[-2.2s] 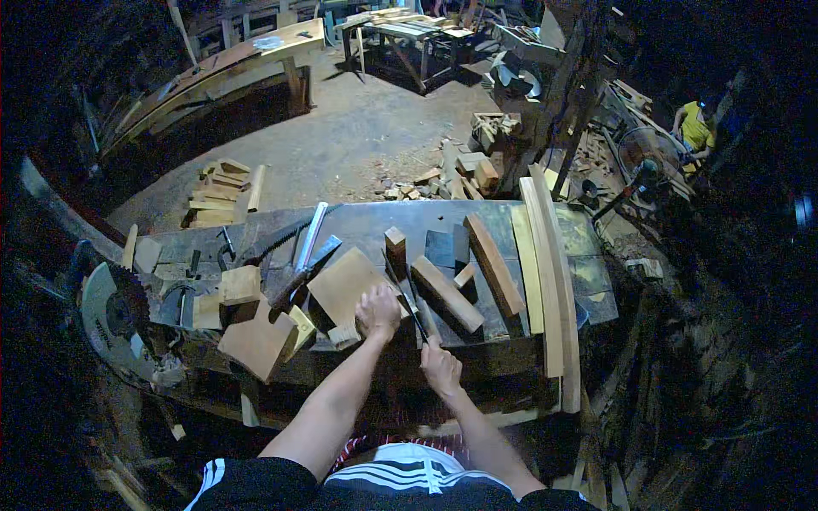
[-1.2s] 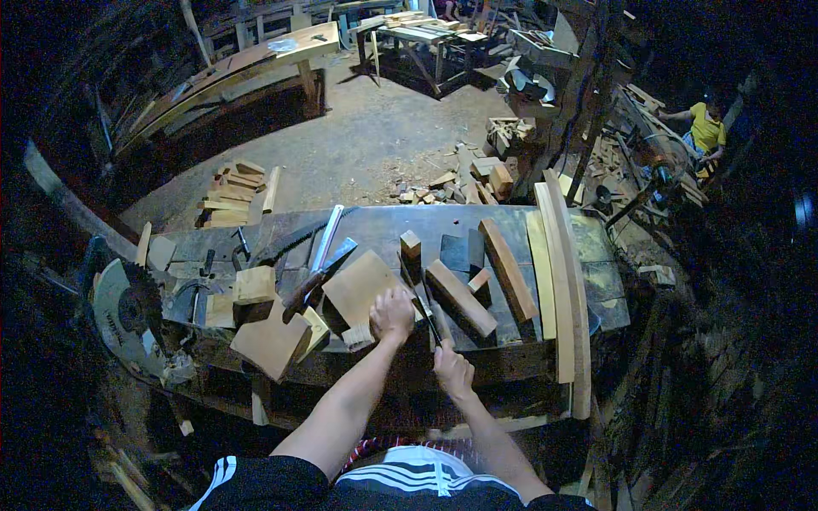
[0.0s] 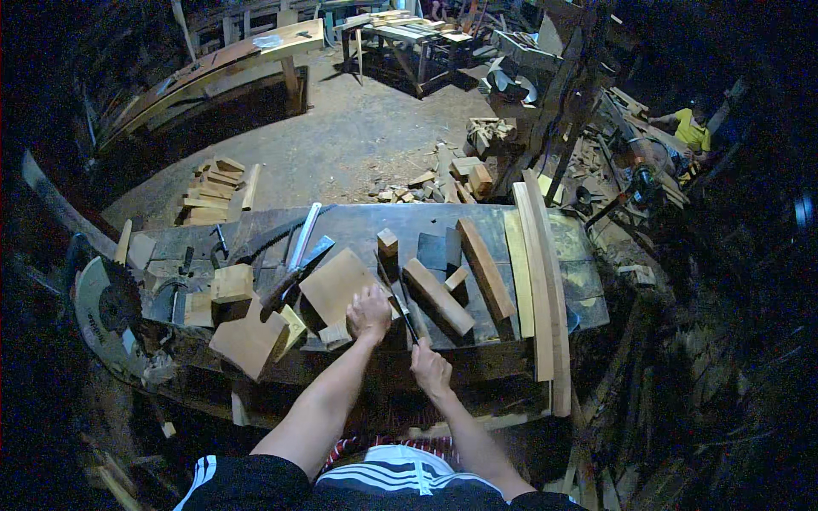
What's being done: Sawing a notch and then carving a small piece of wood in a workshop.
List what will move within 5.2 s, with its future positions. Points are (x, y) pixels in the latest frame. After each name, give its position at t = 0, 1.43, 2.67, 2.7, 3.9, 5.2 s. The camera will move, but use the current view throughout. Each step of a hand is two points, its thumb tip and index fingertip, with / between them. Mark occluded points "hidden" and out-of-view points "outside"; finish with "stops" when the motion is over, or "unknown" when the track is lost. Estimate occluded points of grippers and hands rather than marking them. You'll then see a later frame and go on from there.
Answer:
small hand saw: (405, 318) (401, 304) stops
right hand: (415, 348)/(422, 349) (411, 332)/(417, 335) stops

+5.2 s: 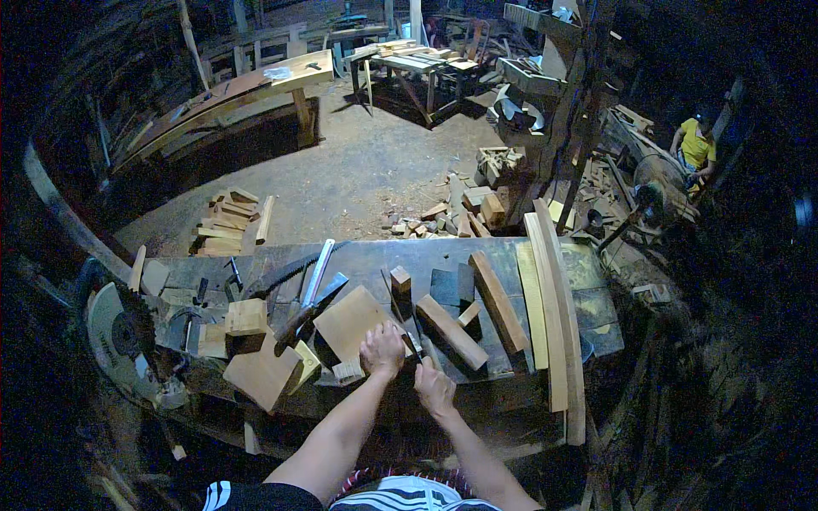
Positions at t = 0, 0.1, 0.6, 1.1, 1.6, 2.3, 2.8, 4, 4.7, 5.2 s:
small hand saw: (410, 337) (410, 337) (409, 336) (408, 337) (402, 338) (410, 337) (410, 347) (405, 341) (412, 359) (414, 363)
left hand: (394, 330)/(389, 332) (394, 329)/(389, 331) (394, 331)/(390, 332) (392, 329)/(386, 330) (384, 330)/(381, 332) (389, 330)/(386, 333) (389, 329)/(385, 333) (387, 328)/(384, 328) (376, 328)/(372, 329) (383, 323)/(377, 326)
right hand: (419, 365)/(426, 368) (419, 365)/(426, 368) (419, 365)/(425, 368) (414, 365)/(421, 366) (413, 368)/(418, 367) (418, 365)/(420, 365) (417, 376)/(424, 379) (414, 360)/(417, 360) (415, 381)/(421, 380) (420, 387)/(426, 389)

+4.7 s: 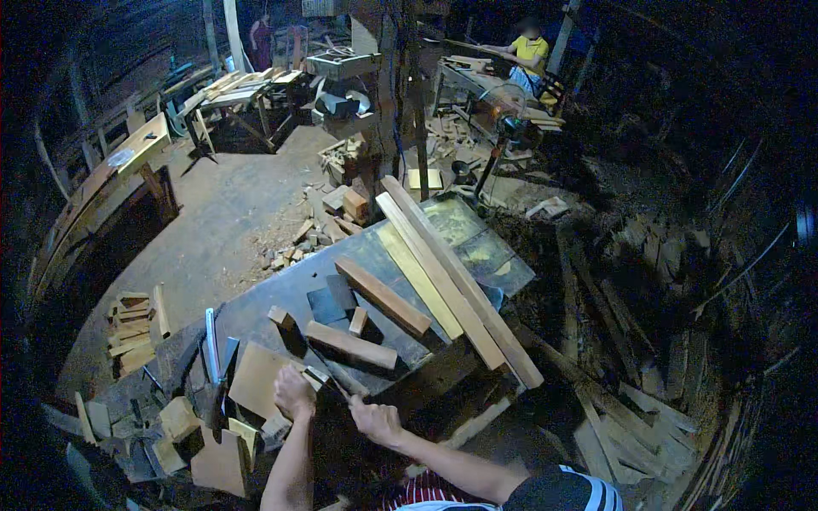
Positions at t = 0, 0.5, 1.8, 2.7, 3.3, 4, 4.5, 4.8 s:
small hand saw: (335, 385) (338, 387) (325, 369) (329, 367) (349, 387) (324, 362) (325, 358) (347, 378)
left hand: (290, 369)/(289, 371) (294, 362)/(292, 367) (296, 358)/(296, 364) (300, 356)/(301, 363) (298, 358)/(299, 365) (301, 356)/(303, 364) stops
right hand: (348, 403)/(354, 400) (356, 407)/(363, 406) (341, 388)/(350, 386) (348, 388)/(356, 387) (367, 407)/(375, 406) (339, 380)/(349, 381) (343, 380)/(352, 379) (363, 396)/(374, 396)

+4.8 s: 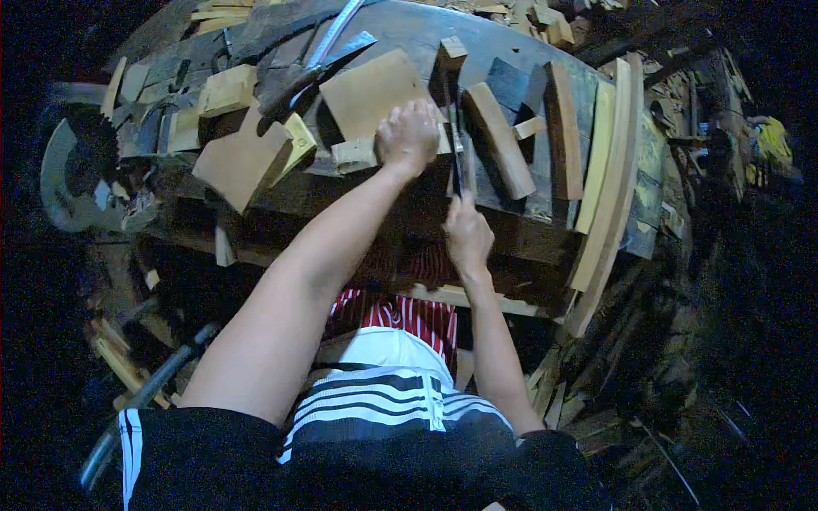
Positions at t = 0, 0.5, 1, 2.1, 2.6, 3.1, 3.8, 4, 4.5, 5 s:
small hand saw: (455, 165) (453, 146) (449, 132) (450, 137) (448, 158) (448, 164) (448, 131) (450, 167) stops
right hand: (455, 197)/(462, 204) (453, 181)/(460, 187) (450, 165)/(457, 169) (449, 173)/(456, 176) (449, 192)/(454, 198) (448, 197)/(455, 203) (447, 167)/(455, 170) (449, 200)/(455, 206) (452, 208)/(458, 213) (452, 200)/(458, 206)

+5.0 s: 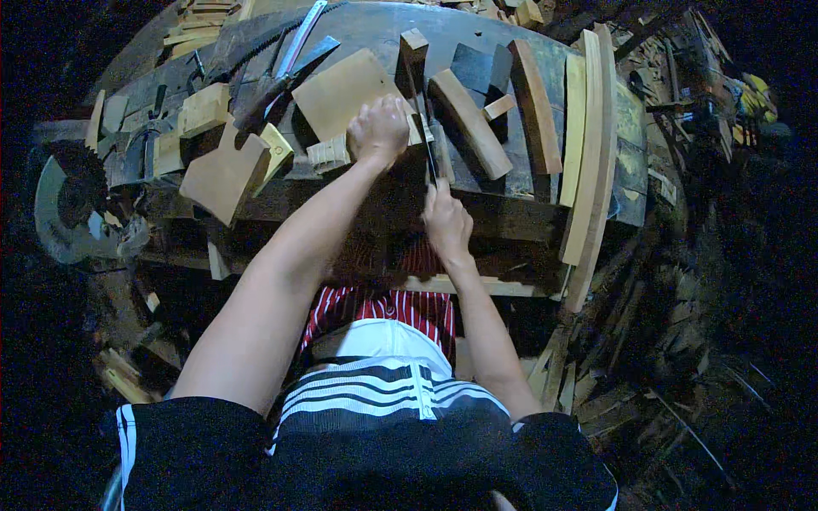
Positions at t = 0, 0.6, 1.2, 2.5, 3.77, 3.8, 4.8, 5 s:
small hand saw: (428, 152) (418, 120) (418, 153) (419, 125) (437, 159) (432, 149) (418, 126) (421, 140)
left hand: (398, 101)/(392, 110) (397, 101)/(388, 110) (386, 102)/(378, 110) (395, 102)/(387, 108) (400, 121)/(398, 116) (399, 122)/(398, 118) (400, 101)/(392, 109) (391, 106)/(383, 112)
right hand: (430, 187)/(437, 192) (420, 151)/(427, 157) (424, 193)/(430, 196) (418, 158)/(426, 163) (434, 196)/(439, 197) (432, 187)/(439, 190) (421, 157)/(427, 159) (422, 173)/(428, 178)

